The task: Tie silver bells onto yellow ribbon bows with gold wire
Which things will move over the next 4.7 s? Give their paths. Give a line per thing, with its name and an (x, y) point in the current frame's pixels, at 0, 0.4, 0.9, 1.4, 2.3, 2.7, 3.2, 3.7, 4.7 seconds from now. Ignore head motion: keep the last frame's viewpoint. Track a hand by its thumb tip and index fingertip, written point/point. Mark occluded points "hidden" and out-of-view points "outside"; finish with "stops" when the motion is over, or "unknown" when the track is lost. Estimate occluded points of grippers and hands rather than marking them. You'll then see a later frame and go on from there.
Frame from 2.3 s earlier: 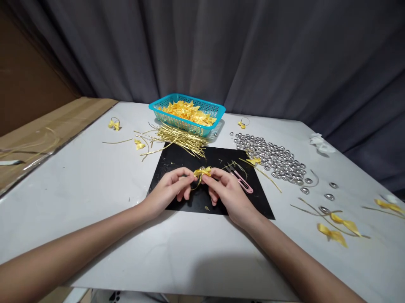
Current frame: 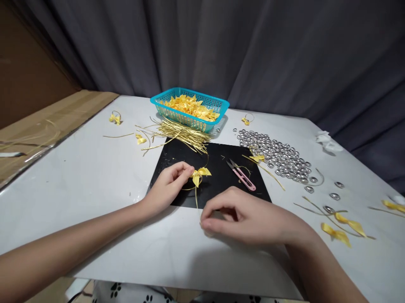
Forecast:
yellow ribbon bow: (200, 174) (201, 175) (200, 178) (202, 174) (203, 178) (203, 179) (191, 162) (196, 167) (197, 169)
gold wire: (196, 194) (195, 194) (200, 195) (199, 195) (213, 181) (216, 180) (223, 171) (220, 185) (209, 188)
left hand: (195, 167)/(192, 178) (197, 167)/(190, 181) (199, 171)/(197, 183) (202, 176)/(197, 181) (198, 177)/(195, 184) (199, 179)/(194, 185) (188, 163)/(186, 169) (195, 165)/(194, 166) (196, 170)/(192, 167)
right hand: (205, 214)/(210, 227) (200, 179)/(201, 188) (206, 179)/(210, 189) (197, 179)/(199, 183) (215, 179)/(222, 187) (217, 183)/(225, 186) (260, 181)/(256, 185) (271, 176)/(251, 177) (226, 167)/(217, 171)

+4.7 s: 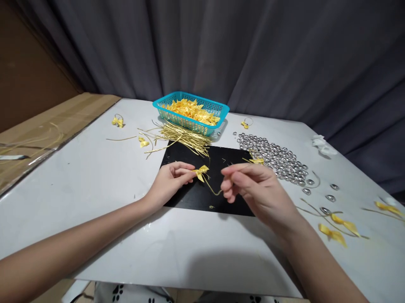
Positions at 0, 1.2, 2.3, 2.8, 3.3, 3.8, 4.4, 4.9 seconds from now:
yellow ribbon bow: (201, 172) (203, 174) (205, 179) (214, 199) (203, 185) (205, 179) (209, 202) (209, 193)
gold wire: (213, 191) (203, 201) (211, 181) (209, 188) (206, 176) (203, 173) (209, 191) (212, 183)
left hand: (200, 173)/(195, 170) (201, 173)/(200, 178) (204, 179)/(201, 180) (212, 200)/(212, 199) (206, 182)/(205, 183) (203, 177)/(203, 174) (212, 199)/(211, 198) (209, 191)/(208, 190)
right hand: (231, 171)/(221, 175) (196, 184)/(197, 193) (218, 178)/(218, 186) (209, 180)/(209, 183) (210, 184)/(208, 189) (209, 191)/(203, 194) (211, 181)/(211, 185) (214, 179)/(218, 182)

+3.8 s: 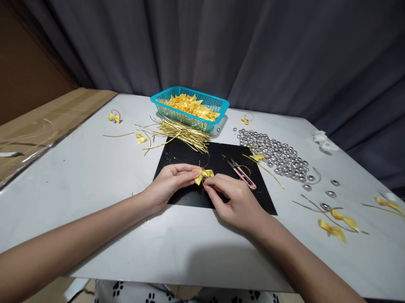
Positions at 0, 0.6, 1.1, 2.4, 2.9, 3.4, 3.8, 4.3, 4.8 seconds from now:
yellow ribbon bow: (204, 175) (209, 199) (208, 190) (201, 174) (201, 173) (202, 176) (202, 177) (205, 190) (206, 191)
gold wire: (202, 169) (209, 188) (212, 180) (204, 179) (201, 178) (200, 178) (202, 182) (211, 194) (211, 195)
left hand: (202, 173)/(202, 171) (211, 196)/(210, 195) (208, 187)/(208, 187) (201, 170)/(200, 169) (200, 168)/(200, 168) (201, 174)/(201, 172) (203, 176)/(201, 173) (209, 189)/(197, 178) (209, 189)/(194, 180)
right hand: (208, 187)/(202, 191) (210, 178)/(210, 181) (214, 175)/(217, 178) (209, 181)/(206, 182) (206, 187)/(201, 187) (203, 191)/(197, 190) (208, 187)/(206, 191) (204, 181)/(205, 185) (206, 178)/(206, 184)

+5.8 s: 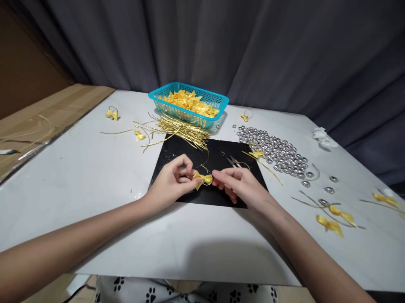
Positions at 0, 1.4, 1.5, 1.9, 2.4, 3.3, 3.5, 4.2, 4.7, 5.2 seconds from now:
yellow ribbon bow: (204, 179) (209, 185) (208, 186) (206, 185) (205, 186) (202, 185) (202, 185) (204, 183) (206, 185) (203, 183)
gold wire: (208, 183) (211, 191) (211, 190) (210, 190) (208, 188) (207, 189) (208, 189) (204, 176) (210, 184) (207, 185)
left hand: (203, 179)/(187, 174) (207, 187)/(191, 182) (207, 186)/(191, 181) (206, 184)/(190, 180) (206, 187)/(190, 182) (205, 185)/(187, 179) (205, 185)/(188, 179) (203, 184)/(187, 180) (206, 186)/(203, 178) (205, 185)/(199, 178)
right hand: (210, 171)/(217, 185) (208, 171)/(206, 181) (207, 171)/(205, 181) (206, 170)/(205, 181) (205, 168)/(205, 181) (207, 179)/(206, 184) (208, 179)/(208, 184) (205, 171)/(204, 176) (213, 175)/(213, 179) (206, 184)/(209, 180)

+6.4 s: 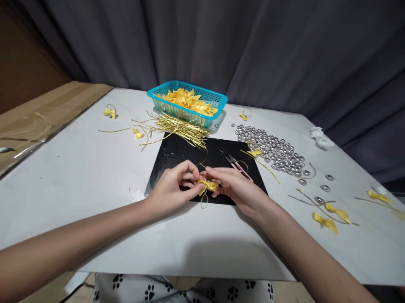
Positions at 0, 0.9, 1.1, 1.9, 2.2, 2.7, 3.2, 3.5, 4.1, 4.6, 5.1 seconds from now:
yellow ribbon bow: (208, 185) (209, 195) (207, 187) (204, 190) (204, 193) (209, 196) (209, 195) (206, 187) (205, 170) stops
gold wire: (204, 199) (204, 204) (206, 196) (207, 196) (207, 194) (219, 176) (244, 170) (234, 186) (202, 176) stops
left hand: (206, 186)/(196, 181) (203, 195)/(196, 192) (204, 190)/(195, 185) (209, 189)/(206, 189) (207, 188)/(205, 191) (202, 197)/(204, 195) (200, 197)/(204, 195) (203, 190)/(204, 188) (202, 171)/(202, 171) stops
right hand: (202, 171)/(199, 178) (196, 177)/(199, 184) (205, 167)/(205, 174) (206, 163)/(208, 171) (205, 164)/(207, 170) (227, 149)/(230, 156) (294, 127)/(299, 131) (280, 136)/(278, 142) (201, 175)/(205, 177) (199, 173)/(202, 179) (194, 179)/(199, 185)

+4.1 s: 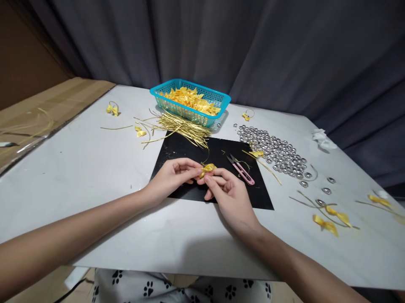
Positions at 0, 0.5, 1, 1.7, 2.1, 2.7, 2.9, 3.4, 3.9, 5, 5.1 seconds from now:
yellow ribbon bow: (207, 169) (207, 170) (207, 169) (192, 156) (201, 166) (214, 205) (211, 190) (207, 173) (207, 174) (210, 186) (212, 196)
gold wire: (204, 176) (204, 175) (203, 175) (203, 170) (211, 173) (211, 191) (213, 178) (205, 180) (202, 177) (213, 178) (213, 184)
left hand: (204, 171)/(203, 171) (206, 172)/(203, 175) (205, 171)/(201, 173) (192, 156)/(189, 158) (200, 166)/(197, 169) (212, 200)/(208, 206) (210, 188)/(208, 192) (205, 170)/(201, 174) (205, 173)/(204, 176) (210, 179)/(207, 186) (211, 188)/(209, 195)
right hand: (203, 174)/(206, 177) (201, 173)/(203, 179) (196, 179)/(200, 185) (213, 176)/(212, 180) (219, 169)/(219, 175) (211, 178)/(212, 183) (219, 173)/(219, 178) (210, 182)/(205, 183) (205, 184)/(198, 180) (220, 175)/(221, 181) (217, 176)/(218, 182)

